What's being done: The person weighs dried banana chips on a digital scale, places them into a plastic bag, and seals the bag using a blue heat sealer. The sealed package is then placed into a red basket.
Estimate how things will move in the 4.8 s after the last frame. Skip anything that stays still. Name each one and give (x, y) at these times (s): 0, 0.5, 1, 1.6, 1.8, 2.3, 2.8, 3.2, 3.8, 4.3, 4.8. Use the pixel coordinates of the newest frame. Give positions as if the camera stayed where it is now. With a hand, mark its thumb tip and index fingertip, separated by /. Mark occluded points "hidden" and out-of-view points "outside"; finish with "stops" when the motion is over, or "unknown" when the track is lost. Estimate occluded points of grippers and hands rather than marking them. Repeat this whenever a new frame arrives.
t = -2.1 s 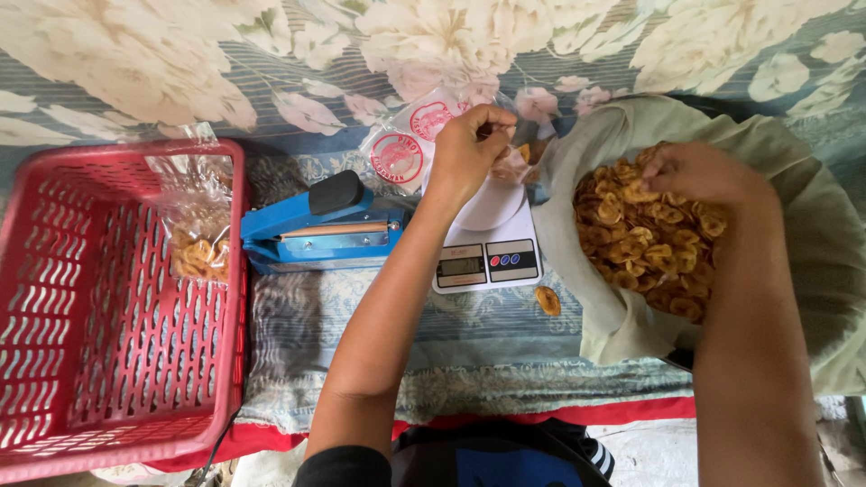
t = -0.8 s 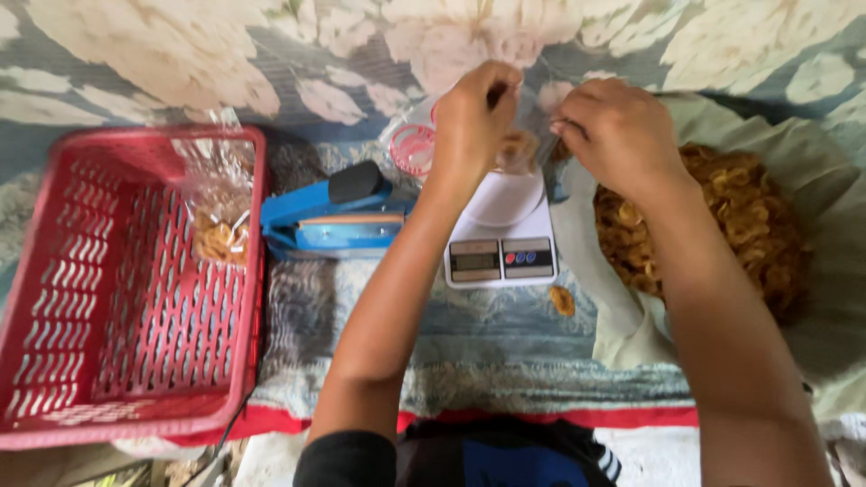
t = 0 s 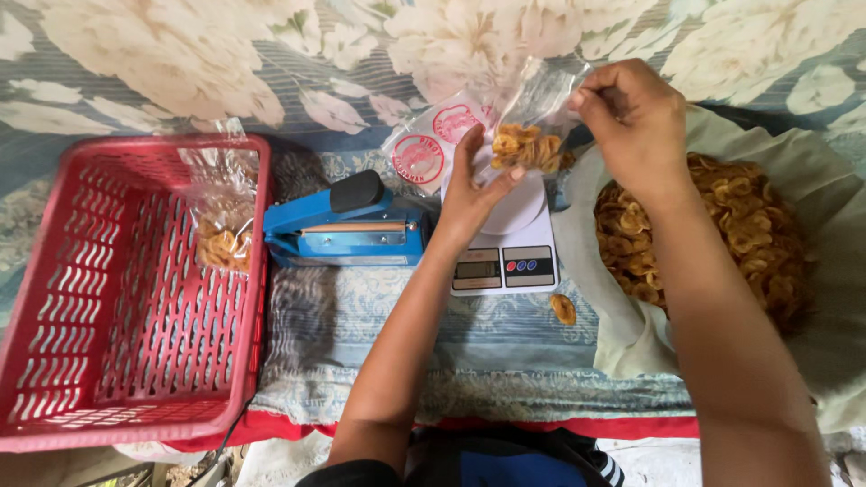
clear plastic bag of banana chips: (536, 129) (518, 160) (510, 162) (517, 177) (513, 178) (511, 178) (502, 173) (496, 178) (495, 184) (504, 183) (501, 179)
left hand: (519, 171)/(479, 124) (516, 188)/(510, 152) (498, 173)/(505, 160) (497, 173)/(507, 160) (495, 172)/(502, 162) (494, 165)/(498, 155) (480, 168)/(486, 156) (458, 215)/(477, 175) (470, 188)/(474, 157) (492, 232)/(489, 172) (495, 231)/(498, 202)
right hand: (576, 95)/(584, 91) (539, 173)/(543, 164) (531, 180)/(533, 162) (526, 176)/(526, 174) (525, 180)/(524, 172) (523, 175)/(522, 168) (529, 173)/(525, 162) (550, 202)/(517, 185) (636, 165)/(626, 143) (670, 200)/(655, 183) (640, 227)/(639, 204)

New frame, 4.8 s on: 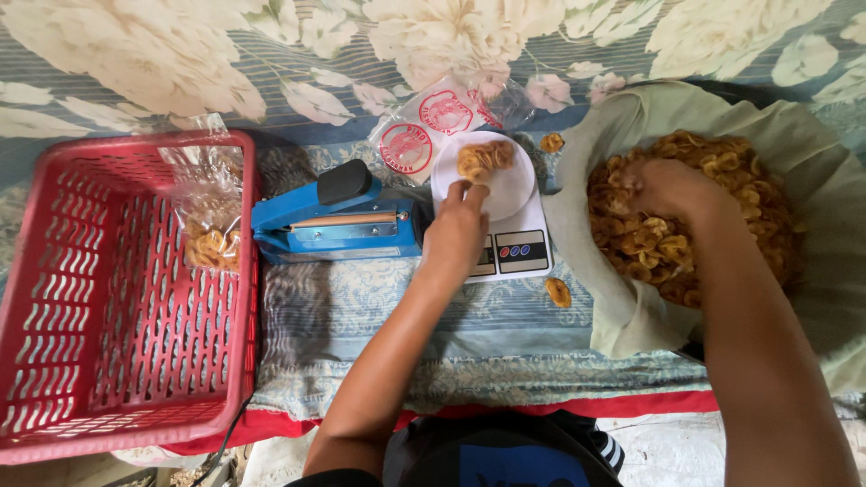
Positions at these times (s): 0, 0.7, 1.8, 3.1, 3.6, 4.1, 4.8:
clear plastic bag of banana chips: (489, 166) (509, 153) stops
left hand: (485, 219)/(486, 189) (499, 130)/(491, 113) (498, 123)/(495, 118) stops
right hand: (632, 208)/(630, 185) (650, 186)/(647, 187) (587, 110)/(595, 105) (631, 150)/(629, 142) (636, 195)/(640, 179) (573, 118)/(572, 105) (627, 157)/(625, 153)

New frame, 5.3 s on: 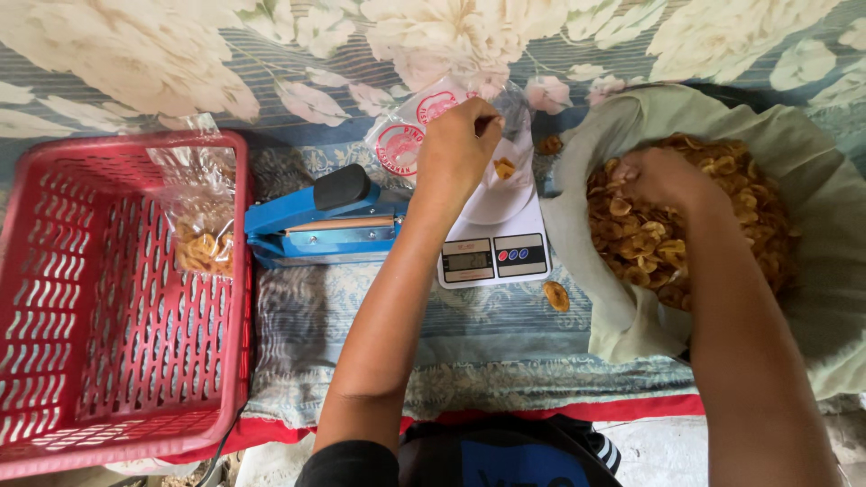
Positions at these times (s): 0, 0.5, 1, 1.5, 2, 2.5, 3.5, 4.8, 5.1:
clear plastic bag of banana chips: (509, 153) (509, 154) (504, 160) (502, 146) (489, 145) (477, 175) (475, 172) stops
banana chip: hidden (627, 146) (510, 143) hidden hidden hidden hidden hidden hidden
left hand: (499, 122)/(493, 117) (496, 125)/(490, 121) (489, 126)/(483, 124) (477, 113)/(472, 108) (471, 123)/(464, 124) (475, 209)/(469, 196) (475, 206)/(462, 195) (488, 234)/(471, 187) (490, 236)/(475, 189)
right hand: (626, 192)/(618, 178) (641, 147)/(639, 140) (528, 144)/(524, 133) (531, 119)/(531, 108) (523, 123)/(521, 122) (518, 198)/(508, 177) (524, 207)/(531, 182) (632, 180)/(625, 167) (609, 191)/(616, 166)

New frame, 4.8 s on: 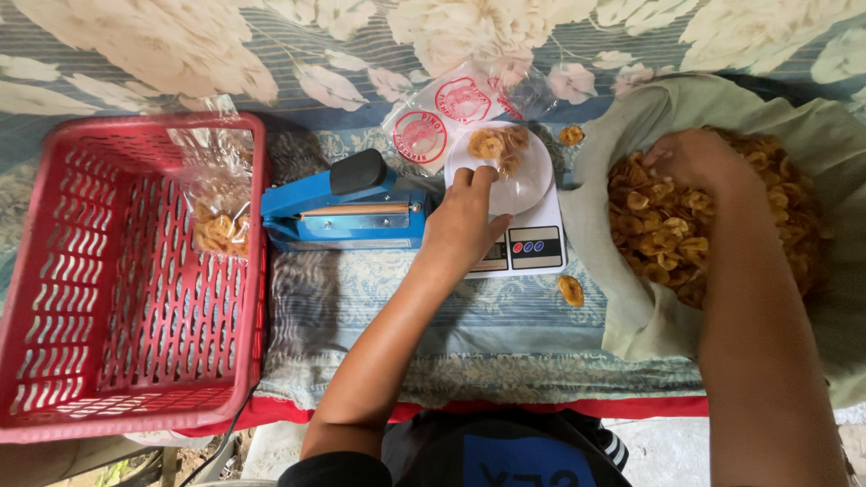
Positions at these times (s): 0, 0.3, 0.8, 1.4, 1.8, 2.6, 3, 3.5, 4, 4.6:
clear plastic bag of banana chips: (501, 156) (501, 155) (502, 158) (500, 157) (500, 157) (496, 159) (502, 162) (503, 164) (503, 160) (518, 142)
left hand: (507, 224)/(493, 175) (509, 226)/(497, 177) (507, 220)/(495, 183) (499, 207)/(496, 177) (500, 203)/(499, 174) (501, 197)/(498, 166) (497, 191)/(486, 164) (498, 197)/(487, 165) (513, 230)/(492, 176) (513, 143)/(501, 116)
right hand: (659, 175)/(651, 162) (633, 186)/(643, 161) (663, 170)/(657, 160) (627, 189)/(628, 178) (627, 172)/(636, 162) (516, 206)/(524, 197) (592, 144)/(598, 134) (629, 168)/(633, 166) (645, 177)/(653, 180) (551, 203)/(554, 129)

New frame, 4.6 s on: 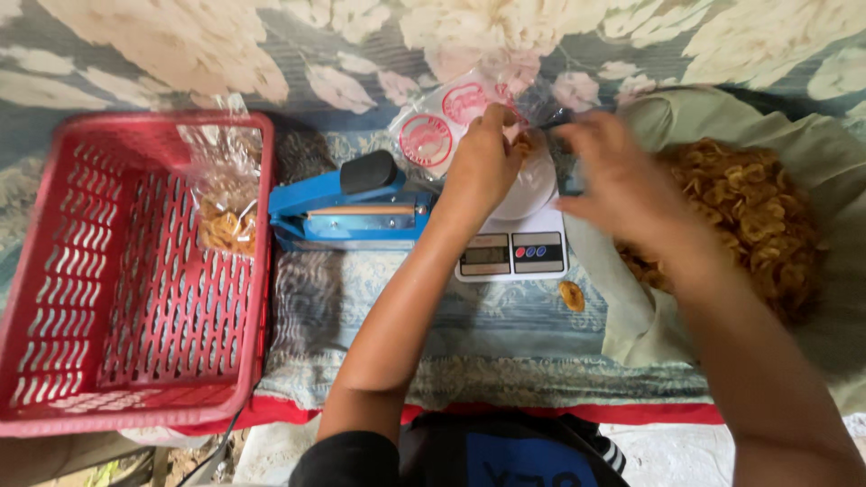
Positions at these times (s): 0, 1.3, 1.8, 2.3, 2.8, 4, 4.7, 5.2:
clear plastic bag of banana chips: (525, 146) (520, 143) (513, 155) (508, 152) (515, 147) (531, 153) (529, 147) (513, 178)
left hand: (520, 147)/(509, 120) (509, 161)/(459, 108) (507, 190)/(504, 159) (492, 175)/(495, 152) (489, 168)/(496, 147) (507, 125)/(525, 122) (488, 111)/(510, 123) (482, 149)/(498, 153)
right hand: (557, 207)/(561, 134) (568, 123)/(568, 109) (550, 144)/(562, 82) (545, 141)/(536, 138) (563, 110)/(555, 116) (575, 113)/(552, 111) (569, 125)/(553, 115) (547, 161)/(538, 158)

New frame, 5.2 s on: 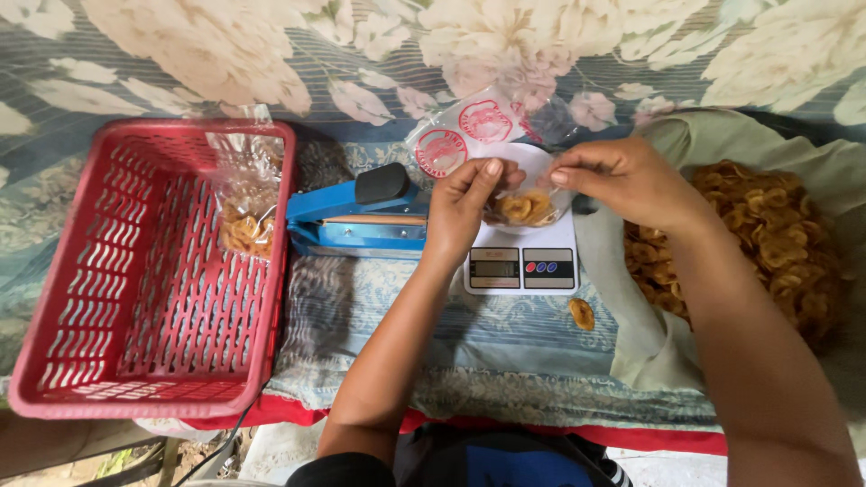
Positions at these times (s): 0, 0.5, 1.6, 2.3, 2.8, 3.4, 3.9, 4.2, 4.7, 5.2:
clear plastic bag of banana chips: (525, 193) (511, 227) (349, 233) (340, 240) (334, 241) (332, 239) (348, 241) stops
left hand: (495, 164)/(512, 168) (463, 226)/(464, 206) (338, 237)/(355, 245) (316, 241)/(325, 250) (312, 242)/(323, 246) (338, 247)/(355, 247) stops
right hand: (560, 178)/(552, 174) (539, 195)/(527, 192) (394, 235)/(364, 224) (385, 247)/(362, 232) (368, 255)/(356, 238) (391, 274)/(368, 256) (290, 196)/(279, 176) (268, 194)/(284, 174) (294, 205)/(308, 189) (308, 207)/(319, 199)

